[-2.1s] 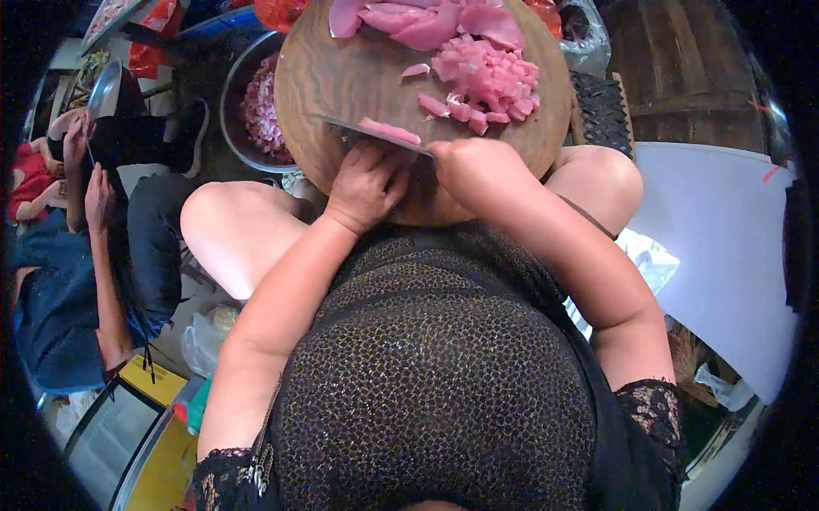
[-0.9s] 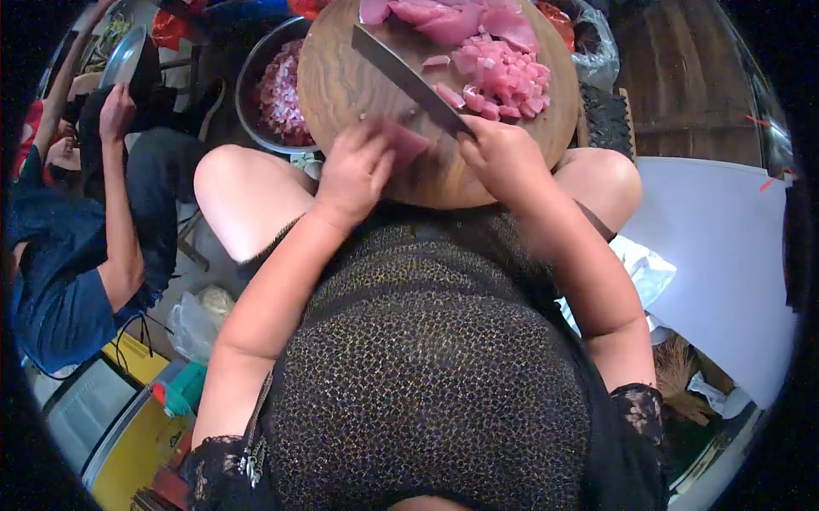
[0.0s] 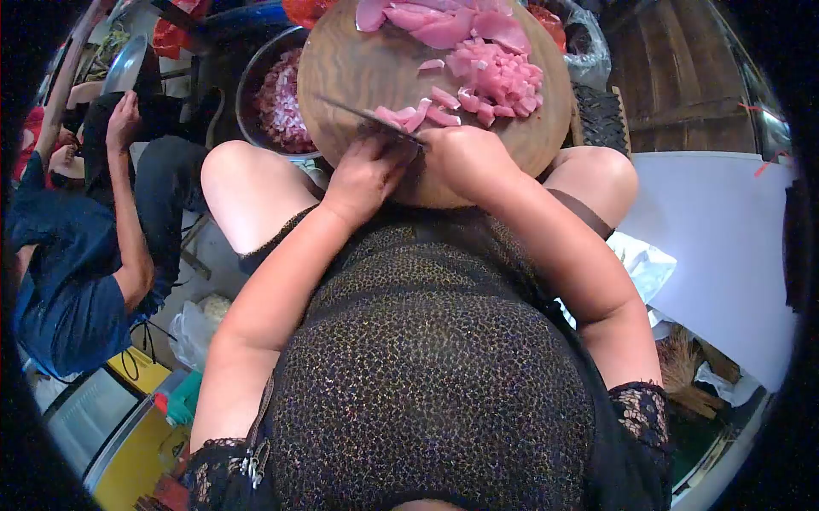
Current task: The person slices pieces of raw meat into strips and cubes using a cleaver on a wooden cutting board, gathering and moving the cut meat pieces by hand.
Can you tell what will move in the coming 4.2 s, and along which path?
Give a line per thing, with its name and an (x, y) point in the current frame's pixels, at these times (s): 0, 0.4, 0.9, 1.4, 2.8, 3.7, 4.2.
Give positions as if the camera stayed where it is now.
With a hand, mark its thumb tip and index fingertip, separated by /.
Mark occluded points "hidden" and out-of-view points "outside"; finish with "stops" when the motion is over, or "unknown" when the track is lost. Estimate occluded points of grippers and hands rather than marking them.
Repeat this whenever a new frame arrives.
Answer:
metal cleaver: (377, 121) (414, 154) (377, 143) (409, 165) (367, 151) (418, 127) (404, 177)
small slab of raw meat: (401, 152) (399, 156) (392, 158) (394, 167) hidden (390, 156) (394, 167)
left hand: (398, 173)/(403, 154) (392, 174)/(392, 156) (389, 174)/(394, 157) (383, 183)/(387, 169) (374, 177)/(386, 166) (398, 165)/(380, 163) (387, 173)/(372, 172)
right hand: (436, 156)/(434, 152) (477, 193)/(472, 184) (432, 176)/(433, 171) (471, 204)/(464, 191) (421, 184)/(430, 185) (463, 189)/(454, 172) (461, 213)/(460, 201)

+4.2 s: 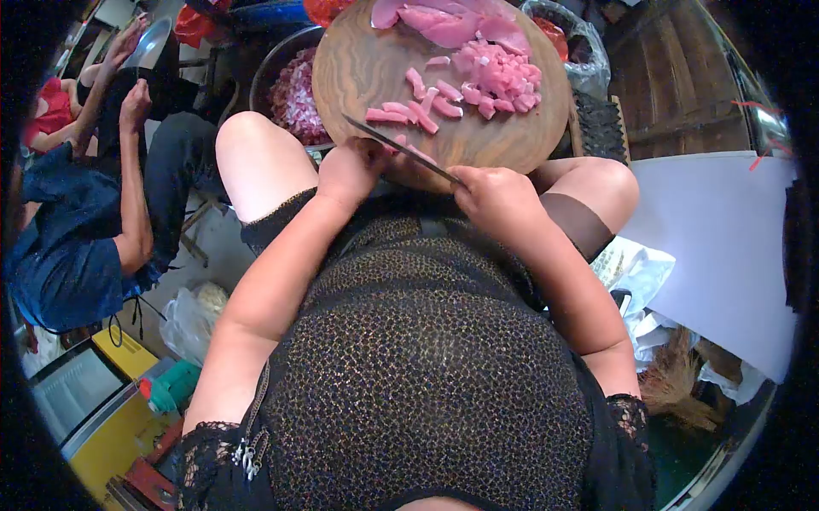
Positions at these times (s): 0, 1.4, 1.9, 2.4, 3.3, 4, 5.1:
metal cleaver: (407, 153) (508, 84) (529, 91) (505, 94) stops
bunch of raw meat strips: (399, 114) (416, 119) (432, 122) (417, 127) (416, 131) stops
left hand: (391, 156)/(376, 157) (372, 130)/(380, 118) (419, 130)/(414, 124) (380, 145)/(379, 123) (403, 136)/(406, 124) (396, 115)/(405, 104) (413, 126)/(404, 125)
right hand: (459, 189)/(459, 180) (522, 137)/(525, 153) (532, 138)/(533, 151) (516, 144)/(517, 156) stops

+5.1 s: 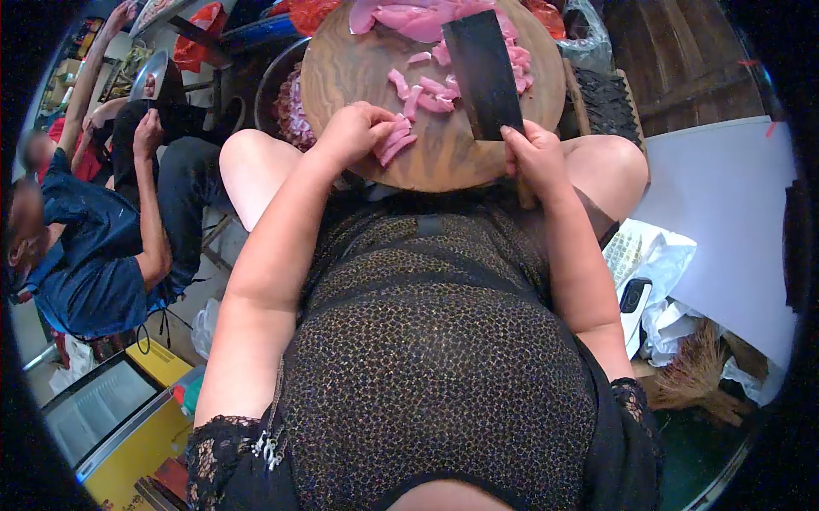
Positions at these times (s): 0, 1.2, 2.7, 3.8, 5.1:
metal cleaver: (484, 79) (484, 79) (477, 81) (390, 139) (512, 90)
bunch of raw meat strips: (395, 138) (393, 141) (390, 138) (393, 135) (426, 136)
left hand: (398, 127)/(392, 127) (400, 165)/(394, 128) (368, 129)/(363, 122) (374, 151)/(380, 141) (419, 118)/(418, 98)
right hand: (503, 128)/(506, 140) (503, 129)/(507, 141) (499, 132)/(498, 140) (449, 177)/(451, 172) (525, 136)/(517, 140)

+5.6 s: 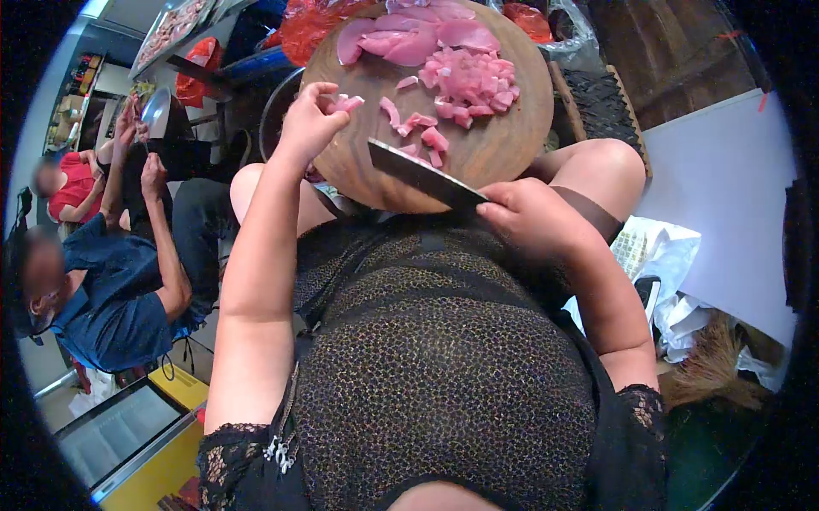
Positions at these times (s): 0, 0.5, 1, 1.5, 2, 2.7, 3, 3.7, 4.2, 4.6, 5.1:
metal cleaver: (430, 179) (461, 138) (463, 131) (460, 132) (409, 165) (387, 133) (468, 68) (496, 30) (449, 86) (446, 100) (423, 135)
oval slice of raw meat: hidden hidden hidden hidden hidden (407, 51) (407, 51) (421, 43) (364, 68) (395, 156) (407, 144)
small bunch of short meat strips: (346, 103) (398, 163) (394, 161) (398, 156) (388, 164) hidden hidden hidden hidden hidden hidden
left hand: (347, 114)/(332, 92) (378, 131)/(388, 114) (386, 158)/(376, 159) (406, 167)/(392, 155) (391, 176)/(385, 159) (393, 173)/(390, 155) (412, 114)/(413, 98) (415, 57)/(407, 60) (351, 63)/(358, 55) (380, 169)/(376, 148) (404, 160)/(410, 147)
right hand: (482, 209)/(481, 205) (500, 171)/(505, 172) (502, 167)/(504, 174) (497, 169)/(499, 174) (456, 204)/(455, 189) (439, 159)/(442, 157) (504, 102)/(506, 109) (513, 70)/(507, 79) (481, 121)/(492, 129) (482, 133)/(481, 141) (474, 175)/(468, 157)

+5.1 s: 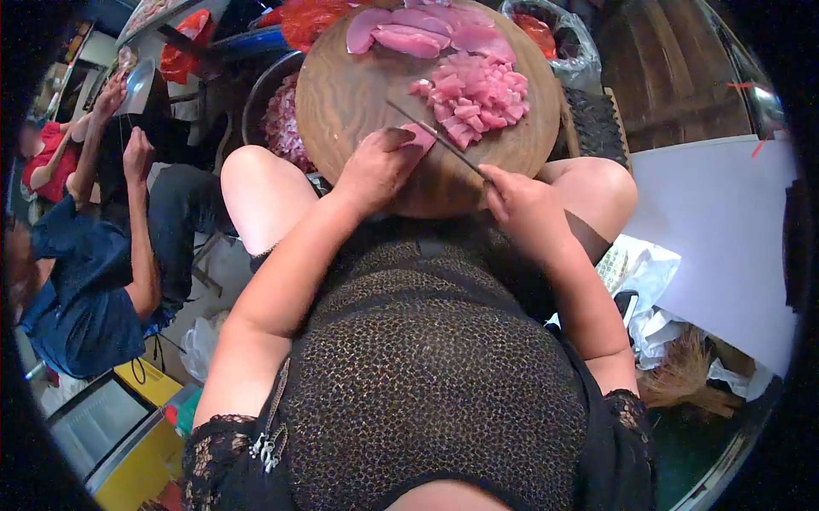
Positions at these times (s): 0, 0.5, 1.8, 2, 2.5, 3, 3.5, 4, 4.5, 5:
metal cleaver: (442, 142) (430, 142) (419, 130) (371, 107) (462, 91) (423, 98) (420, 112) (406, 104) (452, 113) (413, 143)
left hand: (412, 163)/(420, 151) (419, 160)/(428, 132) (413, 160)/(421, 141) (414, 160)/(418, 143) (393, 112)/(392, 97) (397, 116)/(385, 102) (402, 116)/(394, 119) (403, 118)/(398, 111) (384, 113)/(399, 83) (413, 169)/(417, 143)
right hand: (489, 188)/(485, 169) (488, 187)/(484, 170) (484, 167)/(475, 153) (422, 133)/(421, 126) (494, 151)/(491, 141) (468, 146)/(465, 130) (463, 158)/(460, 141) (451, 144)/(456, 148) (495, 173)/(489, 157) (474, 186)/(468, 169)

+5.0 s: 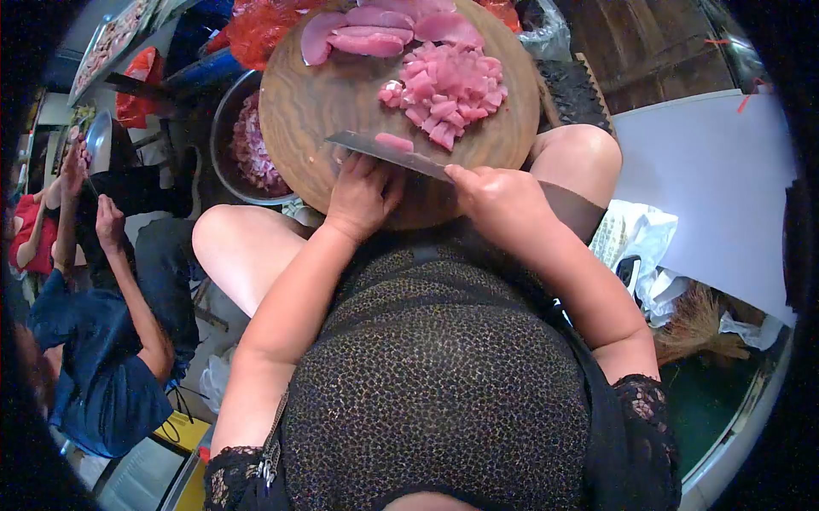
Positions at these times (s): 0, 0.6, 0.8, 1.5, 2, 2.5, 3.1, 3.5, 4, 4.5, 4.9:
metal cleaver: (394, 156) (353, 121) (399, 149) (348, 148) (394, 170) (344, 149) (393, 178) (342, 141) (398, 186) (342, 148) (385, 193)
oval slice of raw meat: (388, 171) (388, 159) (389, 162) (388, 173) (384, 180) (383, 175) (382, 189) (371, 170) (379, 192) (370, 180) (373, 200)
left hand: (397, 179)/(397, 152) (398, 180)/(402, 155) (394, 189)/(396, 166) (393, 186)/(396, 162) (390, 189)/(399, 166) (391, 194)/(395, 174) (389, 202)/(392, 179) (384, 205)/(394, 183) (382, 202)/(392, 179) (379, 210)/(390, 188) (377, 212)/(382, 191)
right hand: (466, 190)/(457, 173) (410, 149)/(399, 134) (444, 176)/(432, 153) (413, 165)/(399, 151) (465, 197)/(452, 178) (409, 176)/(409, 173) (467, 203)/(453, 187) (404, 168)/(396, 158) (462, 208)/(454, 195) (406, 175)/(403, 166) (454, 216)/(448, 202)

